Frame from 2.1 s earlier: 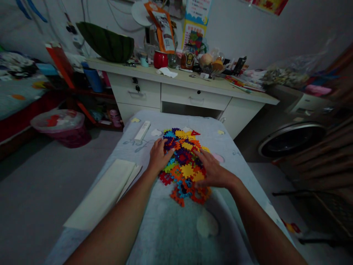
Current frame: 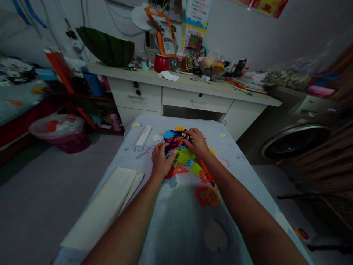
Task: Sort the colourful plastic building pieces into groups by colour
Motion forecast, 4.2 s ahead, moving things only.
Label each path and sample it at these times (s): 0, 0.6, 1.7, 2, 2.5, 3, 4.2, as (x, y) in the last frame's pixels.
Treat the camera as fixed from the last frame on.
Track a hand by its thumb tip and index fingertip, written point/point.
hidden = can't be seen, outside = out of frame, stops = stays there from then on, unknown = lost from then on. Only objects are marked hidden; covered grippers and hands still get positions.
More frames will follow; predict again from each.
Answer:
pile of colourful plastic building pieces: (186, 158) (183, 157) (189, 161) (190, 163) (191, 162) (191, 166) (189, 164)
left hand: (174, 152)/(170, 145) (174, 154)/(166, 142) (170, 151)/(165, 142) (170, 151)/(164, 141) (175, 152)/(168, 144) (171, 152)/(171, 143) (177, 152)/(178, 147)
right hand: (184, 140)/(184, 133) (167, 141)/(169, 134) (185, 145)/(179, 135) (195, 143)/(190, 132) (193, 142)/(195, 140) (184, 156)/(180, 149) (193, 149)/(196, 141)

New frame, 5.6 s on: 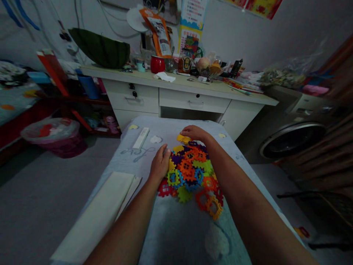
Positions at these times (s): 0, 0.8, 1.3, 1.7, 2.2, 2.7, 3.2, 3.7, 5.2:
pile of colourful plastic building pieces: (190, 170) (190, 178) (188, 176) (187, 174) (186, 171) (181, 170) (188, 164) (189, 163) (184, 176)
left hand: (168, 150)/(168, 145) (170, 151)/(170, 146) (170, 151)/(170, 147) (169, 152)/(168, 147) (170, 155)/(168, 149) (167, 154)/(166, 149) (163, 149)/(165, 149) (158, 146)/(162, 145) (169, 153)/(166, 149)
right hand: (178, 135)/(181, 136) (191, 153)/(185, 150) (202, 154)/(199, 150) (209, 176)/(208, 153) (205, 213)/(207, 175) (191, 184)/(199, 159) (169, 195)/(165, 185) (162, 192)/(158, 188) (188, 149)/(182, 146)

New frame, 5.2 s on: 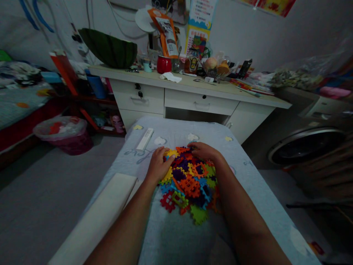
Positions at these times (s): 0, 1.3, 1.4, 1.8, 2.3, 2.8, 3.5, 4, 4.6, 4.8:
yellow frame building piece: hidden hidden hidden hidden hidden (211, 158) (211, 158) (209, 158) (220, 145) (219, 139)
light blue square building piece: hidden (195, 145) (195, 145) (193, 149) (196, 152) (202, 151) (204, 155) stops
right hand: (193, 152)/(187, 149) (198, 135)/(196, 134) (199, 137)/(196, 136) (198, 148)/(193, 148) (201, 150)/(199, 149) (209, 151)/(208, 150) (211, 153)/(208, 152) (212, 160)/(210, 156) (222, 145)/(220, 143) (223, 139)/(220, 138)

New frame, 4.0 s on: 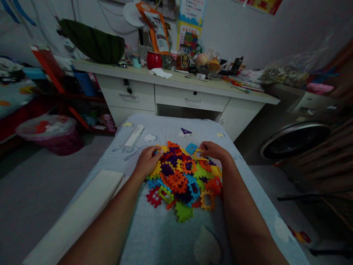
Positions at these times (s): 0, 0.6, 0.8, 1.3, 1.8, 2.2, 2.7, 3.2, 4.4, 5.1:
yellow frame building piece: (199, 153) (210, 140) (209, 135) (208, 135) (208, 135) (208, 134) (209, 135) (211, 136) stops
right hand: (202, 156)/(200, 152) (212, 140)/(211, 139) (214, 135)/(211, 134) (209, 140)/(208, 136) (208, 140)/(208, 136) (208, 140)/(208, 136) (209, 140)/(209, 136) (211, 141)/(211, 137) stops

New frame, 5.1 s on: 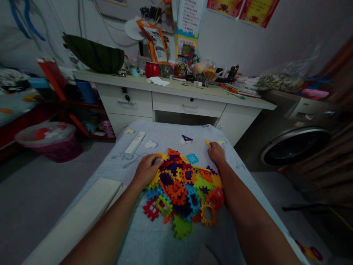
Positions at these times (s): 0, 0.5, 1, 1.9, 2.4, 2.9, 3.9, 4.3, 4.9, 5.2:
yellow frame building piece: (209, 142) (209, 144) (211, 144) (212, 145) (212, 145) (212, 145) (213, 149) (214, 144) (209, 141) (210, 141)

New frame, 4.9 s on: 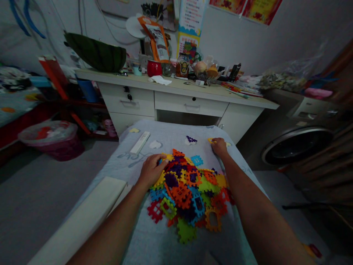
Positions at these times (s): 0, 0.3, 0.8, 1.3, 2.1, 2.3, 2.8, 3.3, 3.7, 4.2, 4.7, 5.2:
pile of colourful plastic building pieces: (186, 192) (186, 192) (186, 192) (186, 192) (186, 192) (186, 192) (186, 192) (186, 192) (186, 192) (186, 192) (185, 192) (178, 195)
light blue square building piece: (197, 160) (197, 160) (197, 160) (213, 152) (220, 155) stops
yellow frame building piece: hidden hidden hidden hidden hidden hidden (210, 173) (222, 151) (222, 143) (216, 142) (218, 145) (218, 145)
right hand: (213, 144)/(212, 141) (214, 143)/(214, 141) (202, 162)/(197, 156) (218, 152)/(218, 151) (220, 159)/(220, 154) (219, 159)/(219, 154) (210, 173)/(209, 172) (226, 150)/(224, 151) (226, 146)/(224, 144) (221, 145)/(218, 144) (223, 171)/(221, 165) (200, 178)/(197, 171)

